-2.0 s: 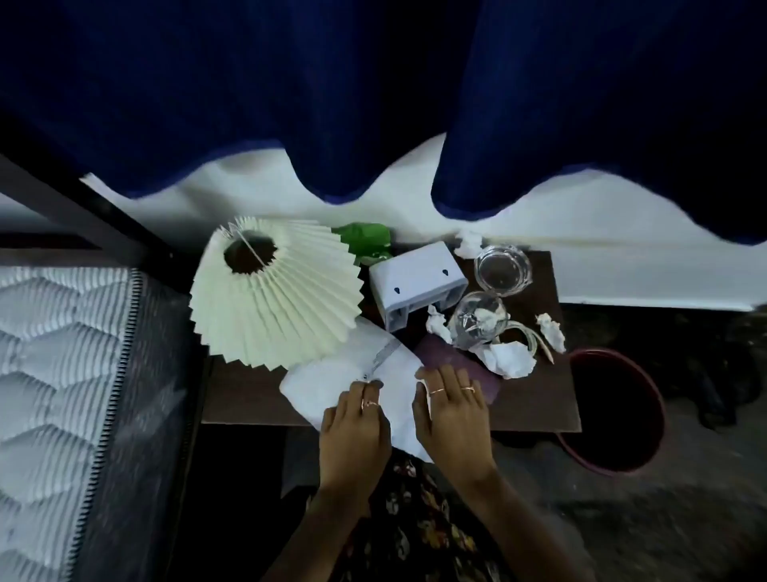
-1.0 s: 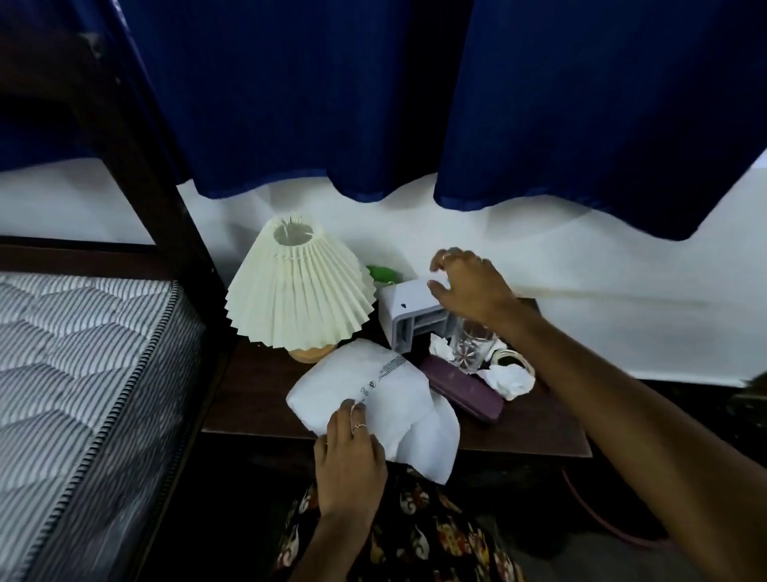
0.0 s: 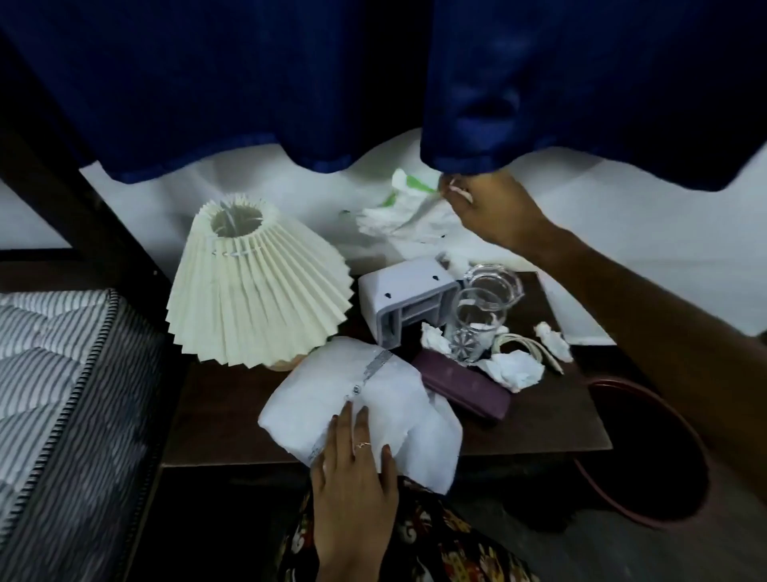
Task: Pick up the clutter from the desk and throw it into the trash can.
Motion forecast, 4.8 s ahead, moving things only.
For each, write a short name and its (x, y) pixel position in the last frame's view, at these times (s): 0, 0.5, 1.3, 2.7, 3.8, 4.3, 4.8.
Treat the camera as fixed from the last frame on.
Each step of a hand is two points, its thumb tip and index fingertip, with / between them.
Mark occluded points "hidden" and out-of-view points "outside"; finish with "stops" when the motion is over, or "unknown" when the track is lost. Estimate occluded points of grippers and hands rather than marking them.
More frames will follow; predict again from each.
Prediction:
green and white wrapper: (405, 209) (681, 400) (604, 461) stops
small crumpled white tissue: (494, 335) (494, 335) (494, 335) (494, 335) (494, 335) (491, 331) (547, 315)
left hand: (396, 464)/(369, 419) (403, 449)/(380, 404) (412, 441)/(382, 401) (423, 444)/(392, 396) (426, 446)/(392, 397) (424, 444)/(389, 395) (421, 440)/(386, 393)
right hand: (449, 188)/(443, 186) (724, 413)/(707, 412) (529, 396)/(515, 346) (618, 335)/(624, 330) (622, 363)/(622, 349) (489, 344)/(488, 328) (550, 318)/(542, 309)

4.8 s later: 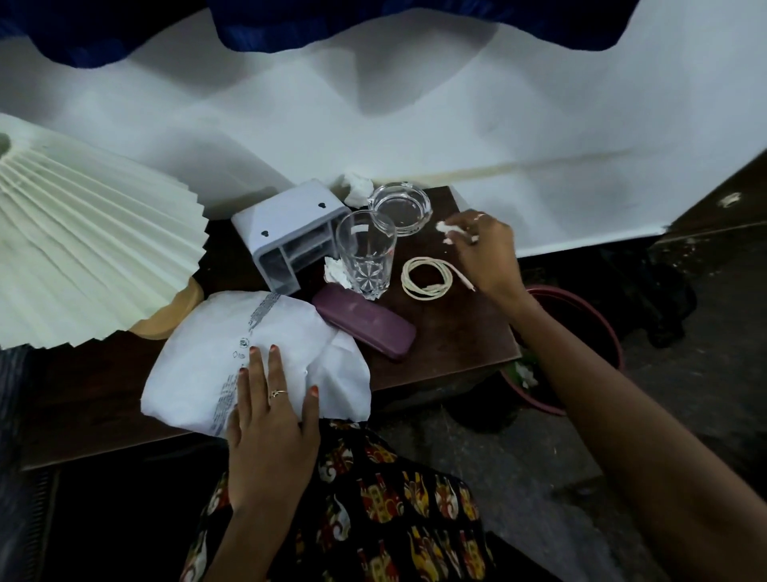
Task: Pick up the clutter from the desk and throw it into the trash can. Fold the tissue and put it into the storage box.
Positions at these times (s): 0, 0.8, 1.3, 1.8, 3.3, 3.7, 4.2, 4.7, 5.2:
white printed packaging bag: (237, 354) (237, 354) (237, 354) (237, 354) (237, 354) (235, 356) (300, 340) (599, 269) (573, 337)
left hand: (315, 387)/(271, 344) (310, 389)/(265, 346) (305, 387)/(259, 348) (304, 387)/(258, 349) (225, 413)/(186, 387) (219, 417)/(191, 393) (170, 429)/(157, 406) (237, 438)/(234, 403) (257, 428)/(246, 393)
right hand: (453, 234)/(445, 225) (508, 234)/(499, 233) (299, 300)/(303, 289) (309, 292)/(313, 273) (351, 368)/(321, 340) (318, 351)/(275, 341) (380, 326)/(345, 288) (668, 309)/(656, 317) (601, 358)/(601, 345)

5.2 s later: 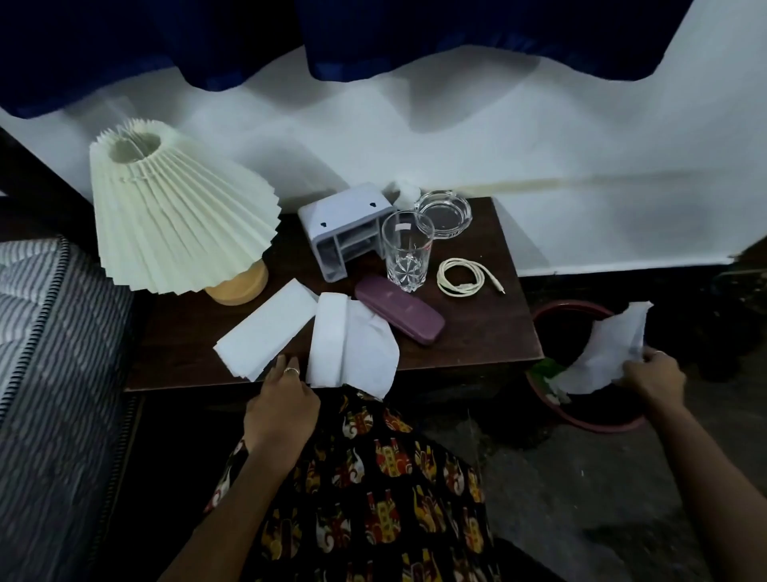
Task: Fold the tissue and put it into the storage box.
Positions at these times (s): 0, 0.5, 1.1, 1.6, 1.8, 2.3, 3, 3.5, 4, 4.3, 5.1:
small crumpled white tissue: (406, 193) (406, 193) (455, 186) (509, 178) (583, 276) (547, 375) hidden hidden hidden hidden hidden
white printed packaging bag: (605, 352) (565, 366) stops
grey compartment storage box: (348, 229) (348, 229) (348, 229) (348, 229) (348, 229) (348, 229) (348, 229) (347, 223) (348, 211) (351, 211) (349, 199)
left hand: (300, 382)/(294, 355) (302, 372)/(297, 351) (307, 375)/(307, 365) (302, 371)/(298, 353) (302, 377)/(303, 366) (304, 376)/(290, 342) (334, 281)/(299, 257) (345, 264)/(328, 239) (330, 220)/(317, 203) (308, 192)/(329, 200) (304, 179)/(315, 194)
right hand: (627, 371)/(631, 360) (464, 196)/(458, 187) (405, 211)/(396, 207) (510, 174)/(504, 169) (587, 269)/(592, 268) (595, 340)/(603, 344) (381, 158)/(404, 194) (377, 163)/(389, 211) (386, 156)/(387, 199) (394, 187)/(391, 200) (392, 189)/(387, 190)

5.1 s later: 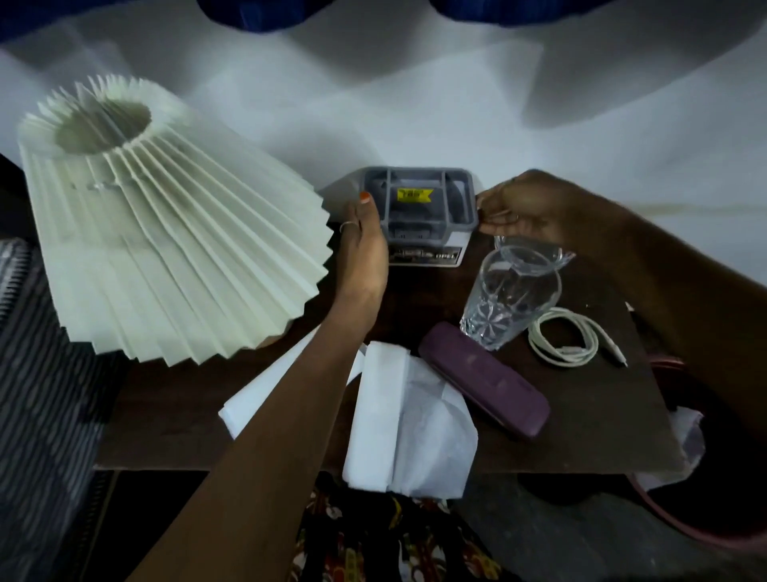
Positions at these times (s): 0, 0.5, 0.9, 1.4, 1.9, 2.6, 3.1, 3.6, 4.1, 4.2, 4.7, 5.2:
clear drinking glass: (509, 295) (509, 295) (509, 295) (506, 299) (586, 204) (554, 209) (557, 213) stops
coiled white cable: (566, 337) (566, 337) (566, 337) (566, 337) (566, 337) (566, 337) (566, 337) (566, 337) (567, 320) (573, 311) (580, 310) (580, 310)
purple glasses case: (484, 378) (484, 378) (484, 378) (484, 378) (484, 378) (484, 378) (484, 378) (484, 378) (484, 378) (484, 378) (484, 378) (485, 360)
left hand: (366, 189)/(370, 204) (374, 318)/(357, 289) (380, 414)/(354, 371) (383, 415)/(353, 371) (385, 413)/(356, 369) (391, 408)/(364, 363) (392, 408)/(363, 365) (392, 414)/(363, 371) (395, 409)/(364, 366) (393, 407)/(364, 365) (388, 409)/(361, 366) (376, 414)/(352, 373)
right hand: (477, 206)/(468, 206) (591, 206)/(572, 205) (560, 360)/(564, 324) (494, 324)/(521, 322) (572, 228)/(596, 225) (541, 221)/(565, 222) (543, 226)/(564, 221) (586, 318)/(610, 303) (596, 320)/(583, 313) (604, 314)/(592, 308) (538, 349)/(557, 312) (512, 396)/(513, 354)

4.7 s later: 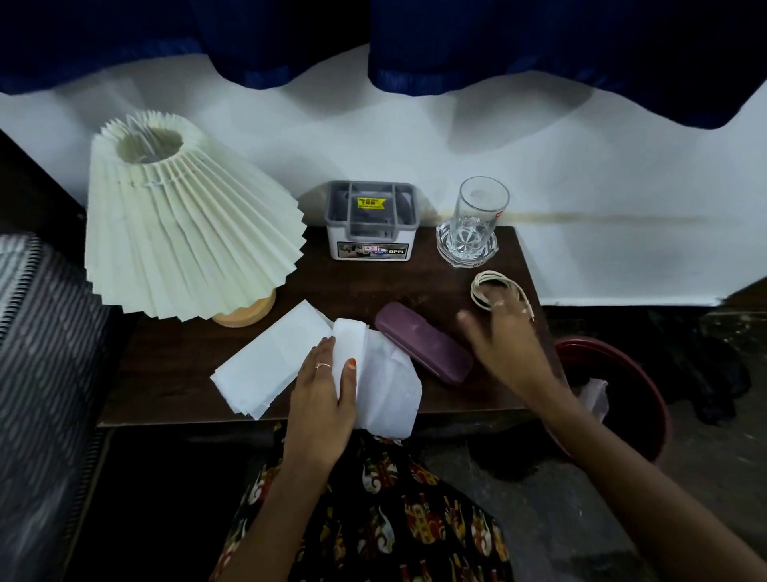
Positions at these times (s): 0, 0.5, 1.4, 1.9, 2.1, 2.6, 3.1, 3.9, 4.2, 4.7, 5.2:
purple glasses case: (424, 342) (424, 324) (414, 289) (410, 284) stops
loosely rolled white tissue sheet: (374, 376) (374, 376) (374, 376) (374, 376) (375, 378) (386, 364) (405, 397) (394, 429) (400, 404) (386, 407) (397, 415)
left hand: (350, 360)/(329, 332) (341, 363)/(322, 337) (345, 359)/(324, 333) (335, 367)/(310, 349) (353, 371)/(319, 355) (365, 347)/(360, 336) (354, 367)/(353, 328) (316, 391)/(326, 338) (343, 411)/(328, 336) (338, 435)/(338, 377) (334, 395)/(348, 397)
right hand: (463, 315)/(477, 289) (445, 351)/(445, 320) (429, 312)/(445, 270) (450, 324)/(466, 296) (439, 356)/(453, 329) (424, 344)/(421, 269) (475, 335)/(466, 306) (471, 407)/(459, 415) (509, 359)/(458, 349) (455, 413)/(446, 370) (463, 404)/(448, 399)

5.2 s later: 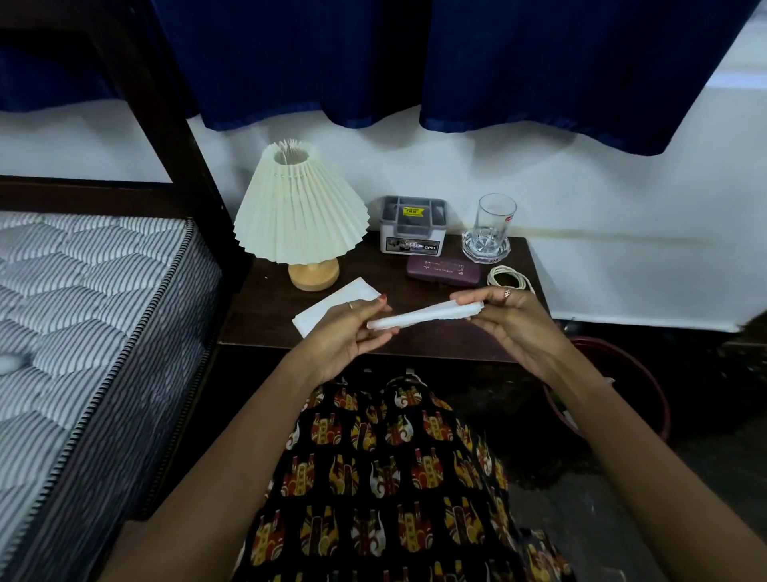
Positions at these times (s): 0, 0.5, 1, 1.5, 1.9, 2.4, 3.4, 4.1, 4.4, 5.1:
loosely rolled white tissue sheet: (425, 314) (424, 281) (460, 194) (447, 187) (442, 185) (445, 200) stops
flat folded white tissue: (330, 306) (330, 306) (330, 306) (330, 306) (330, 306) (330, 306) (336, 307) (407, 280) (437, 278) (437, 287)
left hand: (387, 300)/(394, 309) (395, 294)/(391, 284) (380, 304)/(377, 291) (372, 300)/(373, 286) (377, 300)/(377, 286) (369, 302)/(370, 287) (319, 319)/(294, 314) (384, 297)/(379, 299) (406, 297)/(405, 283) (385, 289)/(399, 276)
right hand: (467, 312)/(457, 303) (468, 258)/(441, 268) (461, 182)/(474, 172) (446, 177)/(455, 165) (442, 172)/(453, 152) (429, 192)/(455, 176) (353, 302)/(370, 286) (420, 273)/(414, 262) (459, 270)/(450, 258) (472, 280)/(471, 263)

